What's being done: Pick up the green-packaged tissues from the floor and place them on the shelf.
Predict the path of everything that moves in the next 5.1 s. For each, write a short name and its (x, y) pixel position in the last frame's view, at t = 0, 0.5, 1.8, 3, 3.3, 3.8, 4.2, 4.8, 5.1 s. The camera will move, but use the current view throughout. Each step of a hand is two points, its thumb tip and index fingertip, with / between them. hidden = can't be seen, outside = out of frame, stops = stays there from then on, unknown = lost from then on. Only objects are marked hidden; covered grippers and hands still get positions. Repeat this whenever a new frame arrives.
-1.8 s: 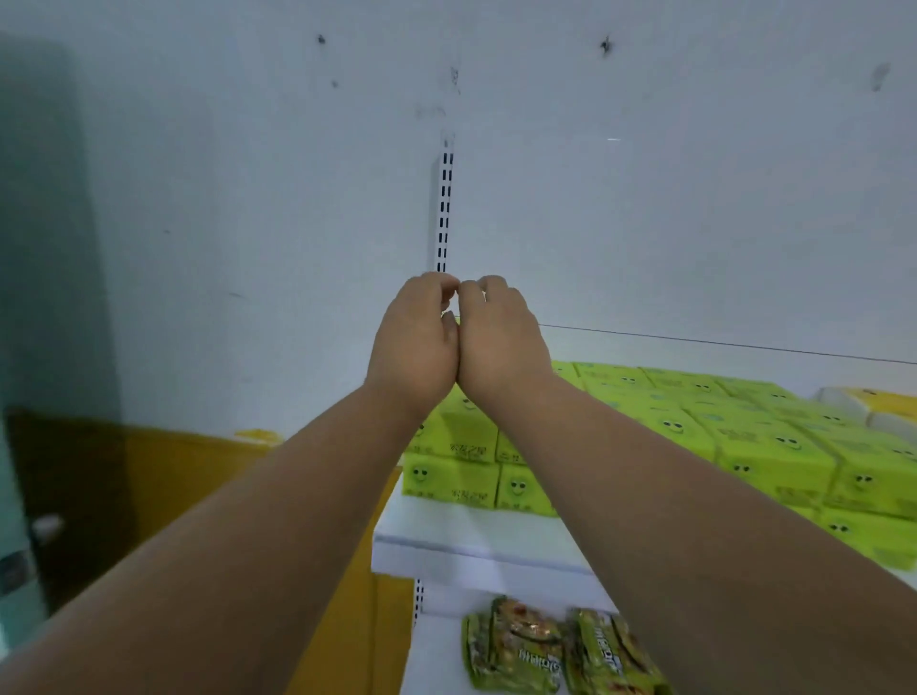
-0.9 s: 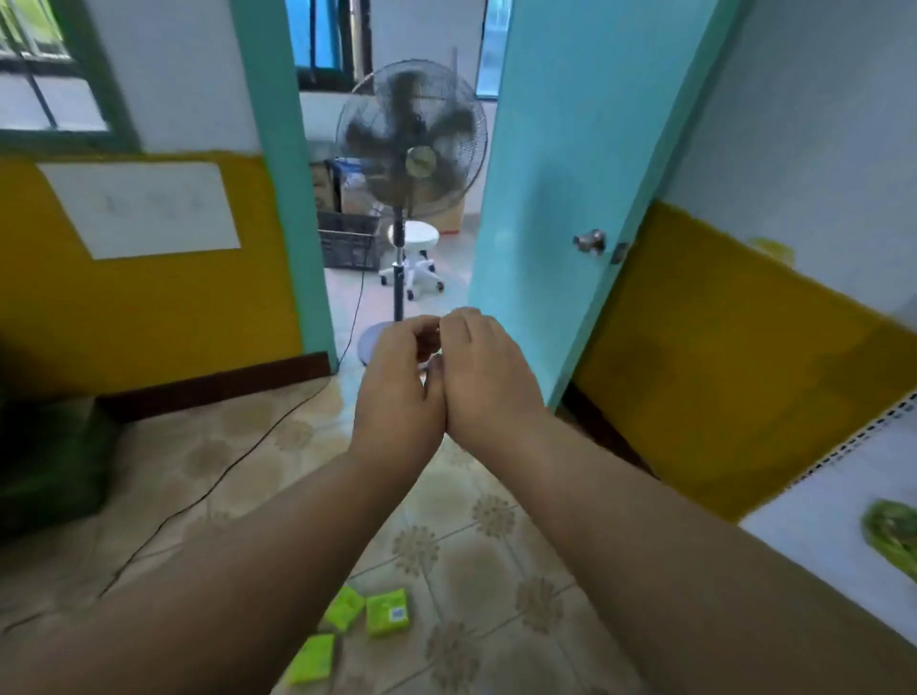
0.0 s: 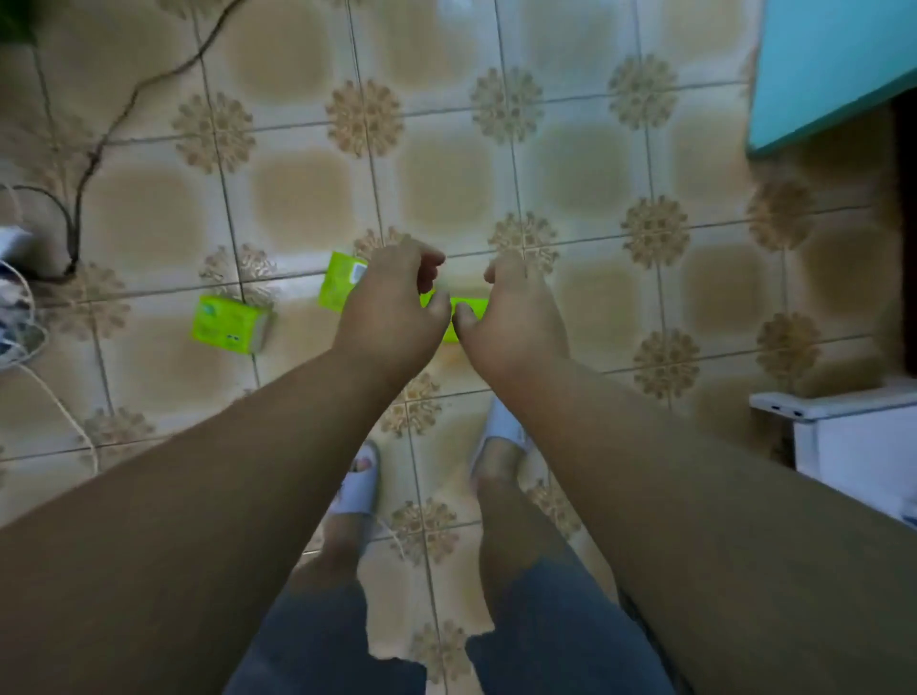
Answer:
left hand: (437, 295)/(439, 264) (470, 323)/(464, 325) unknown
right hand: (460, 305)/(492, 272) (475, 322)/(497, 317) unknown

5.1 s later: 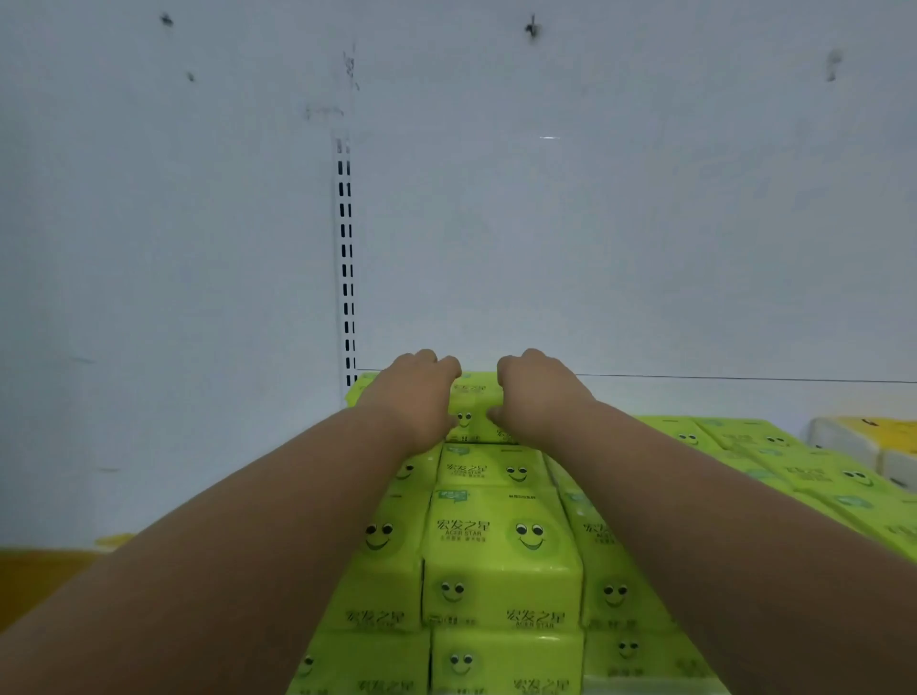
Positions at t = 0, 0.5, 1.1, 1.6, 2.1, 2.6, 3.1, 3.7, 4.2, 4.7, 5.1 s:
left hand: (458, 413)/(456, 367) outside unknown
right hand: (497, 403)/(504, 385) outside unknown

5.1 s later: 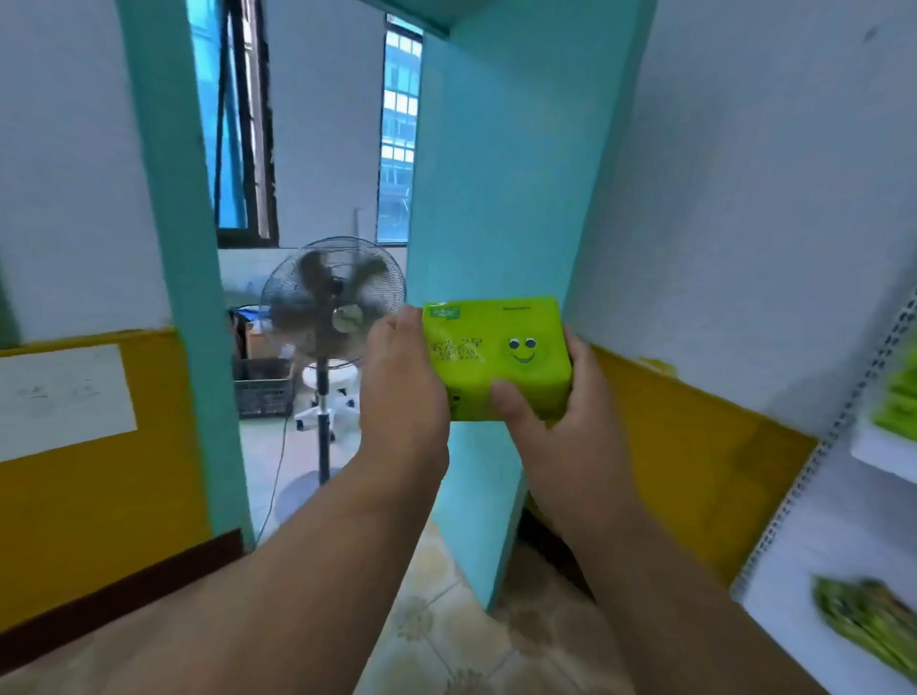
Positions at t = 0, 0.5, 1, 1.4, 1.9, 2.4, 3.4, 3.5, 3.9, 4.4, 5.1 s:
green tissue pack: (496, 358) outside outside outside outside outside stops
left hand: (414, 303)/(438, 310) outside outside outside outside outside outside (880, 292)/(887, 281) (566, 444)/(565, 431) outside outside
right hand: (488, 382)/(547, 320) outside outside outside outside outside outside (910, 296)/(910, 275) (586, 435)/(584, 425) outside outside

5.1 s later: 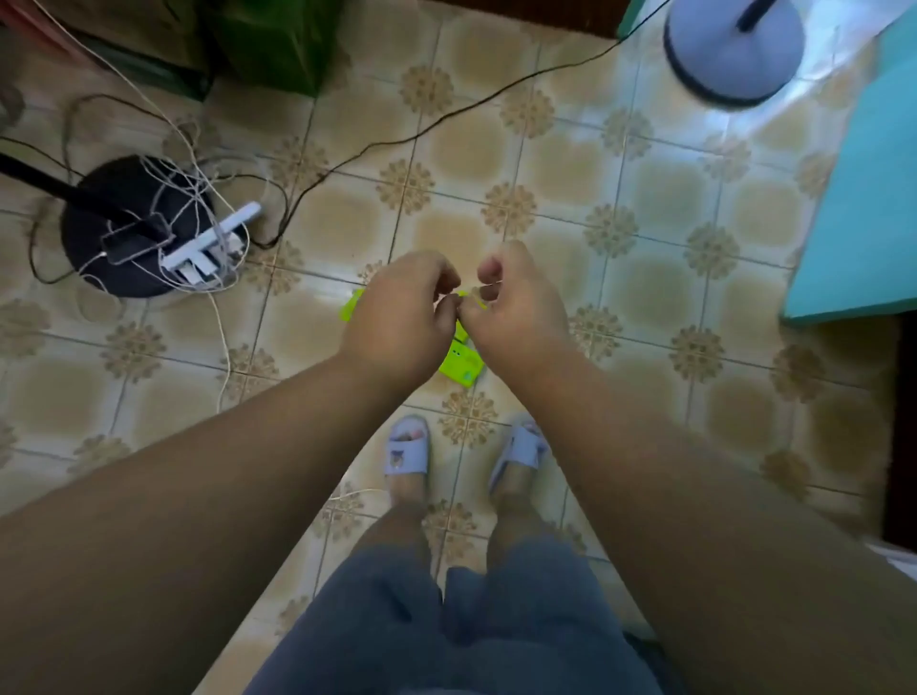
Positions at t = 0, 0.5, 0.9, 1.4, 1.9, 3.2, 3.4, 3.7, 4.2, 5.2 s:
green tissue pack: (461, 324) (461, 324) (451, 316) (454, 275) hidden hidden hidden hidden hidden hidden
left hand: (448, 294)/(452, 283) (460, 345)/(456, 339) (461, 326)/(448, 325) (427, 292)/(436, 294) (392, 7)/outside unknown
right hand: (460, 298)/(481, 275) (461, 343)/(477, 329) (462, 323)/(486, 299) (491, 266)/(488, 285) outside/(569, 22) unknown

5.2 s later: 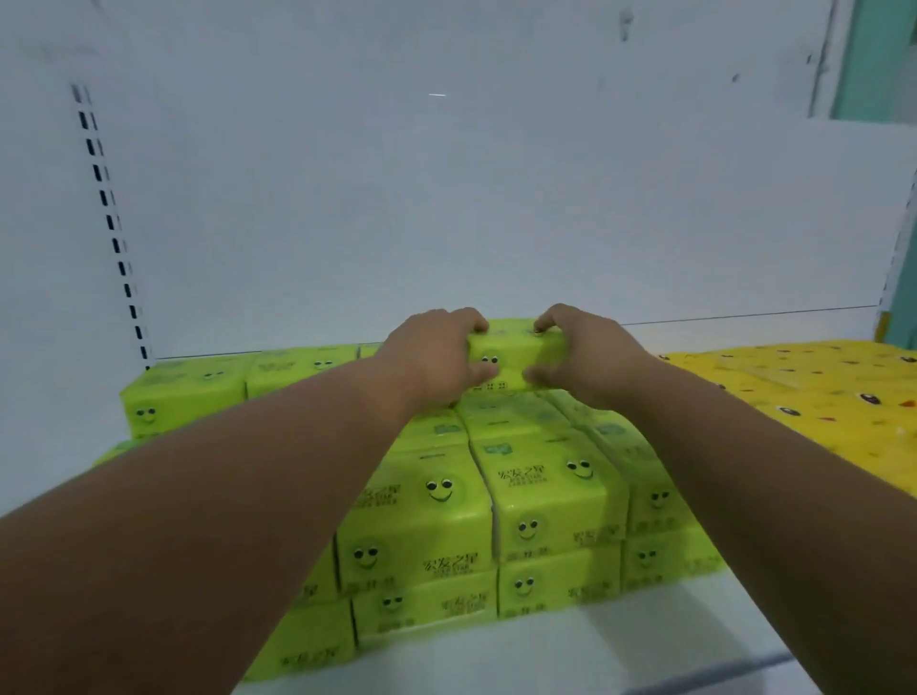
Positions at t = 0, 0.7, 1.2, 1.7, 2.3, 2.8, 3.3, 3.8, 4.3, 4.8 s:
green tissue pack: (512, 354) (492, 368) stops
left hand: (497, 364)/(484, 320) (474, 385)/(460, 341) (463, 382)/(455, 341) (270, 452)/(288, 375) unknown
right hand: (523, 372)/(537, 329) (512, 378)/(518, 341) (500, 382)/(513, 349) (317, 450)/(326, 376) unknown

